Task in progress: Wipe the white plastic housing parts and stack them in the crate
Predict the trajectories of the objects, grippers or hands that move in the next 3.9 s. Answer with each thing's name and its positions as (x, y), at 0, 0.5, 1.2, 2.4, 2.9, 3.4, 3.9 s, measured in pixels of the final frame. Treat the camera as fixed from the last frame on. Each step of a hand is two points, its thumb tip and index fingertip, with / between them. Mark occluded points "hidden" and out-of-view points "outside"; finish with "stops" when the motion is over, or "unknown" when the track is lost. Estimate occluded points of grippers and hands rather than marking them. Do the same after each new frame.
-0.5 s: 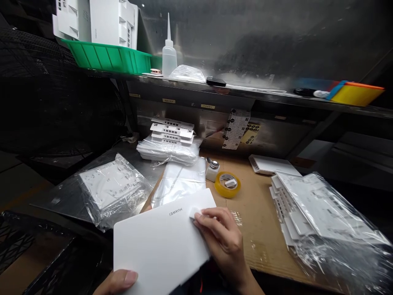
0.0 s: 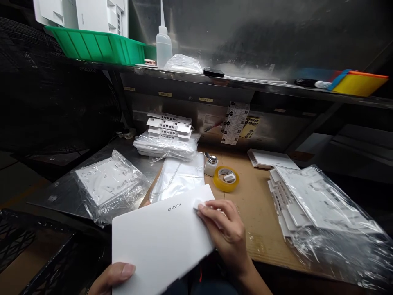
white Huawei plastic housing: hidden hidden (161, 237) (165, 247) (164, 247) (163, 223) (160, 213)
white rectangular sponge: (198, 204) (200, 203) (216, 211) (188, 217) (193, 215) (266, 214) (258, 211)
right hand: (205, 217)/(198, 210) (205, 216)/(197, 210) (215, 217)/(215, 205) (199, 221)/(193, 217) (201, 225)/(197, 221) (273, 217)/(267, 206) (261, 209)/(257, 203)

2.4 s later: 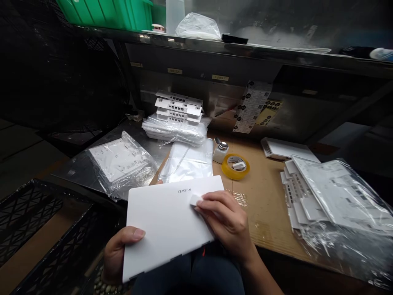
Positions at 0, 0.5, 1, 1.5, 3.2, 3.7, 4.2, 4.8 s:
white Huawei plastic housing: (172, 225) (171, 224) (171, 203) (168, 194) (151, 161) (179, 157) (169, 187) (177, 183)
white rectangular sponge: (195, 200) (200, 198) (281, 204) (271, 200) (224, 103) stops
small white wiping pad: (238, 166) (238, 166) (238, 166) (238, 166) (238, 166) (237, 165) (235, 165) (180, 214)
left hand: (144, 231)/(141, 231) (138, 228)/(137, 228) (125, 200)/(147, 172) (120, 190)/(142, 168) (132, 177)/(148, 170) (131, 170)/(109, 147) (139, 194)/(148, 178) (157, 179)/(171, 171)
right hand: (206, 204)/(201, 200) (209, 208)/(205, 204) (290, 208)/(283, 197) (275, 199)/(270, 192) (227, 99)/(226, 103) (235, 162)/(228, 147) (237, 159)/(237, 162) (182, 219)/(178, 210)

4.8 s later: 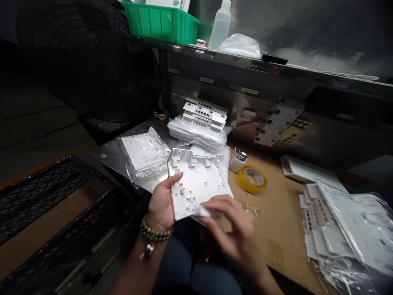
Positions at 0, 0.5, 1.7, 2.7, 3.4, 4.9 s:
white Huawei plastic housing: (200, 183) (206, 189) (187, 190) (185, 210) (206, 205) (67, 237)
small white wiping pad: (201, 211) (183, 223) (245, 209) (257, 178) (254, 179) hidden
left hand: (184, 175)/(194, 170) (193, 176)/(205, 171) (158, 174)/(170, 164) (153, 205)/(162, 186) (192, 198)/(182, 172) (87, 251)/(94, 230)
right hand: (207, 215)/(205, 206) (194, 231)/(187, 222) (252, 217)/(251, 209) (264, 184)/(262, 177) (255, 185)/(257, 179) (194, 237)/(197, 232)

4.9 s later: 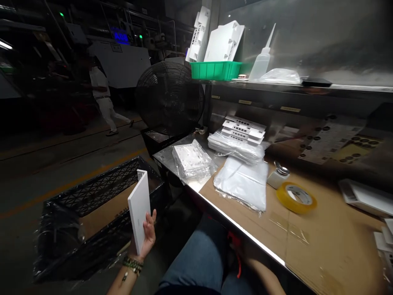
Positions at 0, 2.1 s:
white Huawei plastic housing: (140, 210) (222, 230)
right hand: (229, 242)/(231, 241) (276, 260)/(247, 234)

